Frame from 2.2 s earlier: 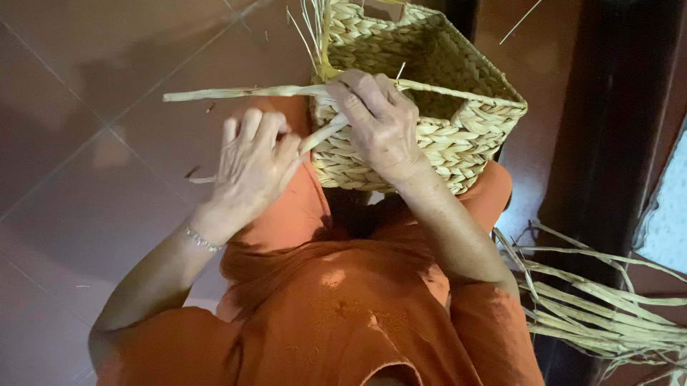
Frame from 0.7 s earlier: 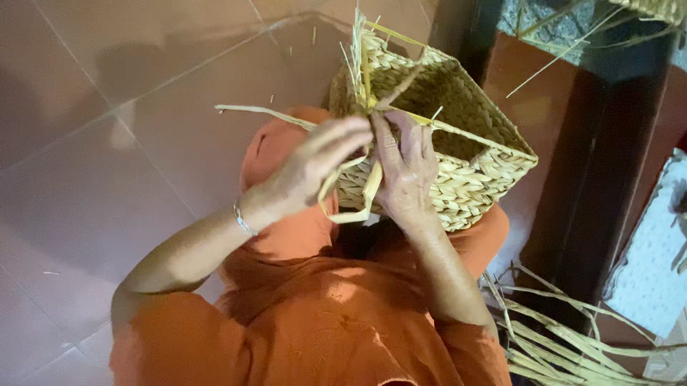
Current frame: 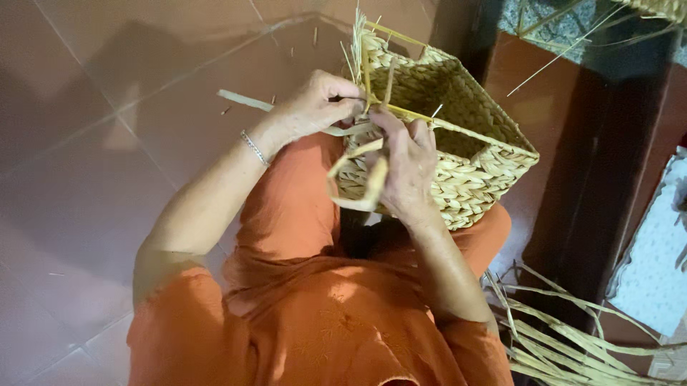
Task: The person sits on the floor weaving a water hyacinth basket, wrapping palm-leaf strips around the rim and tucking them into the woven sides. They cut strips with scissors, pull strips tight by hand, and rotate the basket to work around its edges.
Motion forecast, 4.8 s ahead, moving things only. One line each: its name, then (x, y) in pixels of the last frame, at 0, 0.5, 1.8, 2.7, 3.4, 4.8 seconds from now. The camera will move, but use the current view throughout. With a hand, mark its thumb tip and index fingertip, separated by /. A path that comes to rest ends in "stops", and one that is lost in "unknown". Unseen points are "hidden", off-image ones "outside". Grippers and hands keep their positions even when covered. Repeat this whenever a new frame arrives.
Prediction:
woven water hyacinth basket: (438, 129) (436, 138) (439, 142) (442, 140) (473, 173) (468, 215)
short dried weaving strip: (349, 202) (354, 108) (306, 161) (308, 65) (607, 184) (531, 232)
left hand: (356, 107)/(369, 107) (279, 49)/(274, 48) (339, 124)/(332, 126) (336, 106)/(336, 85) (391, 108)/(371, 53) (366, 162)/(369, 127)
right hand: (376, 145)/(380, 115) (403, 146)/(408, 141) (368, 118)/(368, 106) (373, 112)/(381, 107) (600, 229)/(616, 241) (548, 289)/(555, 289)

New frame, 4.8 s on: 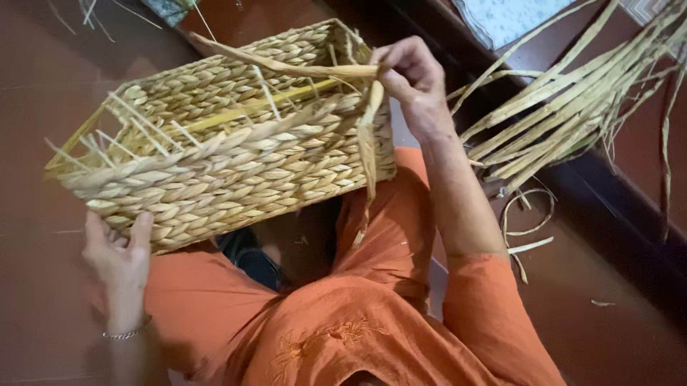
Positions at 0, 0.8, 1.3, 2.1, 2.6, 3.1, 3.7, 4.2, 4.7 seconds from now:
woven water hyacinth basket: (231, 139) (283, 141) (270, 148) (283, 160) (272, 151) (276, 156) (199, 168) stops
short dried weaving strip: (290, 68) (331, 133) (343, 128) (316, 135) (308, 133) (316, 139) hidden hidden hidden
long dried hyacinth strip: hidden hidden hidden (510, 92) (485, 81) (497, 110) (481, 88) (484, 92) (476, 88)
bent dried hyacinth strip: hidden hidden hidden (521, 89) (521, 89) (504, 80) (492, 113) (485, 120) (490, 125)
left hand: (147, 214)/(111, 195) (185, 190)/(133, 166) (319, 146)/(316, 135) (254, 151)/(252, 154) (253, 152)/(246, 159) (263, 164)/(252, 142) (412, 190)/(441, 154) (407, 212)/(426, 209) (396, 215)/(421, 209)
right hand: (384, 75)/(390, 65) (416, 107)/(415, 101) (408, 113)/(412, 114) (395, 112)/(411, 85) (429, 103)/(434, 90) (525, 73)/(531, 49) (465, 118)/(453, 98) (463, 112)/(446, 94) (443, 111)/(433, 92)

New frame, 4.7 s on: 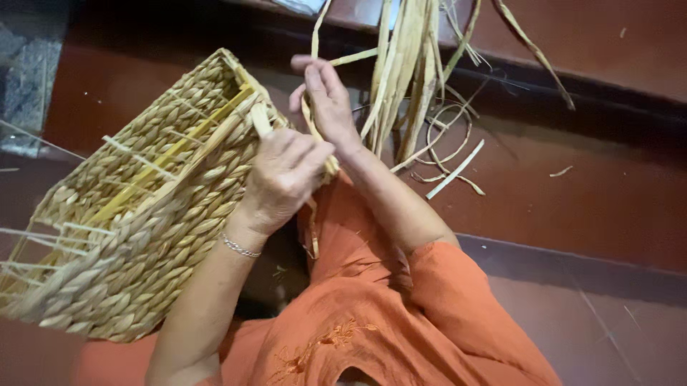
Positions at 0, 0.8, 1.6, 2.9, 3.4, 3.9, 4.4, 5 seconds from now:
woven water hyacinth basket: (150, 204) (150, 204) (150, 204) (153, 184) (159, 182) (174, 169) (183, 164) (196, 157)
long dried hyacinth strip: (316, 38) hidden hidden (194, 196) (194, 197) (230, 234) (191, 233) (196, 172)
right hand: (315, 67)/(303, 58) (422, 11)/outside outside (287, 99)/(286, 89) (270, 74)/(266, 60) (280, 78)/(260, 76) (285, 80)/(278, 72) (285, 83)/(275, 78)

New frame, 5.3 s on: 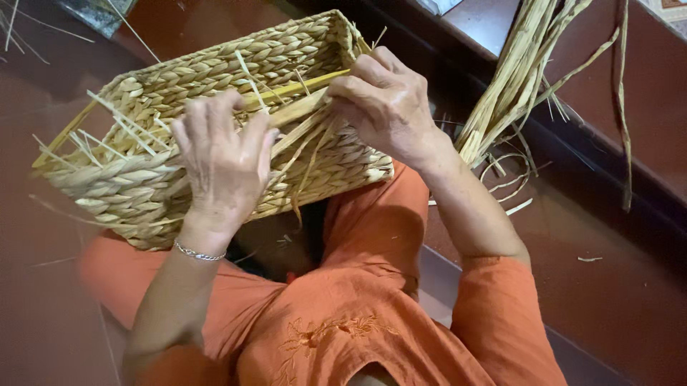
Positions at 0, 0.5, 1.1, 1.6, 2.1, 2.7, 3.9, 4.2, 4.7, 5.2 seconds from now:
woven water hyacinth basket: (225, 134) (243, 130) (247, 132) (249, 130) (252, 127) (255, 127) (263, 127) (262, 126) (265, 123) (268, 124)
long dried hyacinth strip: (274, 123) (300, 120) (304, 138) (329, 152) (242, 91) (247, 111) (263, 143) (259, 153) (238, 171) (238, 172)
left hand: (271, 139)/(257, 126) (293, 139)/(285, 129) (288, 144)/(284, 135) (320, 165)/(320, 151) (343, 138)/(350, 115) (348, 132)/(353, 123) (242, 157)/(235, 156) (336, 181)/(307, 148) (309, 122)/(311, 108) (326, 95)/(322, 84)
right hand: (335, 103)/(337, 91) (360, 86)/(364, 81) (361, 71)/(376, 71) (379, 100)/(359, 82) (361, 94)/(361, 82) (354, 85)/(355, 77) (356, 80)/(366, 67) (343, 94)/(344, 85) (349, 104)/(350, 91) (351, 93)/(355, 80)

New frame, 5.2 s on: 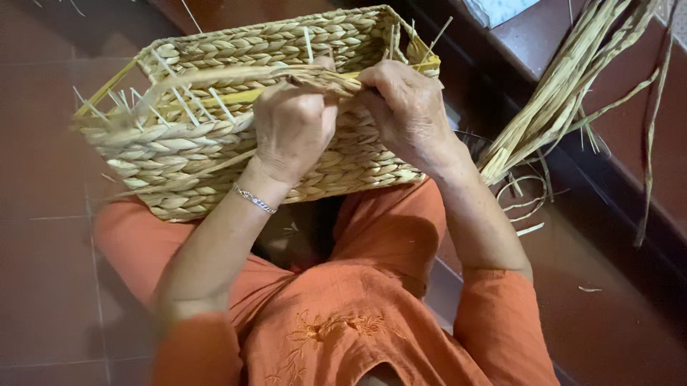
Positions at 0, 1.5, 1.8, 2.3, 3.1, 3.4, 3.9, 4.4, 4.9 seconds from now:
woven water hyacinth basket: (263, 116) (276, 111) (280, 112) (279, 110) (281, 109) (283, 110) (288, 109) (297, 110) (296, 108)
long dried hyacinth strip: (215, 168) (280, 157) (311, 141) (286, 95) (220, 130) (217, 161) (278, 134) (269, 120) (278, 121)
left hand: (329, 94)/(326, 81) (284, 130)/(268, 118) (310, 163)/(302, 142) (258, 117)/(274, 106) (321, 113)/(328, 109) (334, 132)/(327, 107) (279, 136)/(276, 134) (275, 149)/(254, 134) (252, 131)/(259, 118)
right hand: (356, 98)/(363, 84) (356, 82)/(366, 74) (355, 93)/(345, 83) (354, 101)/(344, 91) (351, 92)/(348, 79) (344, 105)/(340, 93) (349, 81)/(356, 85) (355, 82)/(338, 76) (348, 112)/(337, 93)

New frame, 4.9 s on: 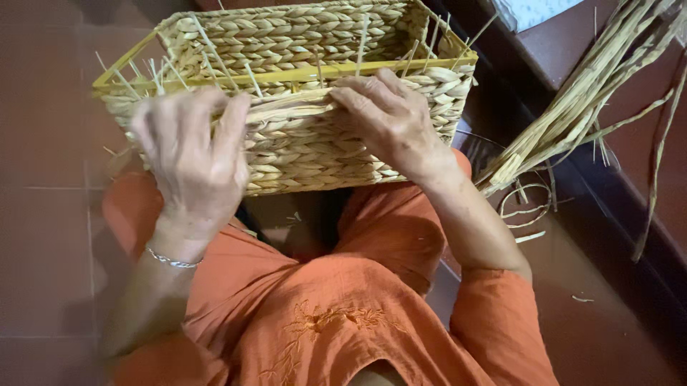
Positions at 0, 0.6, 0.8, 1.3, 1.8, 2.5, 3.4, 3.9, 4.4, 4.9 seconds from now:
woven water hyacinth basket: (290, 99) (291, 98) (290, 100) (290, 99) (294, 103) (299, 117) (270, 114) (265, 113) (266, 110) (306, 127)
long dried hyacinth strip: (268, 112) (225, 140) (258, 122) (272, 102) (256, 112) (243, 102) hidden hidden hidden hidden
wide pale hyacinth strip: hidden hidden hidden hidden hidden hidden hidden hidden (522, 184) (498, 160)
left hand: (239, 120)/(246, 106) (314, 88)/(317, 67) (325, 120)/(329, 112) (267, 106)/(256, 102) (236, 115)/(225, 120) (189, 112)/(174, 118) (150, 121)/(148, 119) (145, 126)/(143, 121) (142, 127)/(141, 120) (287, 189)/(296, 170)
right hand: (346, 108)/(336, 85) (357, 88)/(351, 73) (339, 83)/(337, 72) (322, 93)/(331, 84) (383, 84)/(381, 79) (447, 89)/(453, 83) (485, 186)/(489, 190) (484, 168)/(478, 173) (557, 164)/(557, 160) (492, 155)/(488, 152)

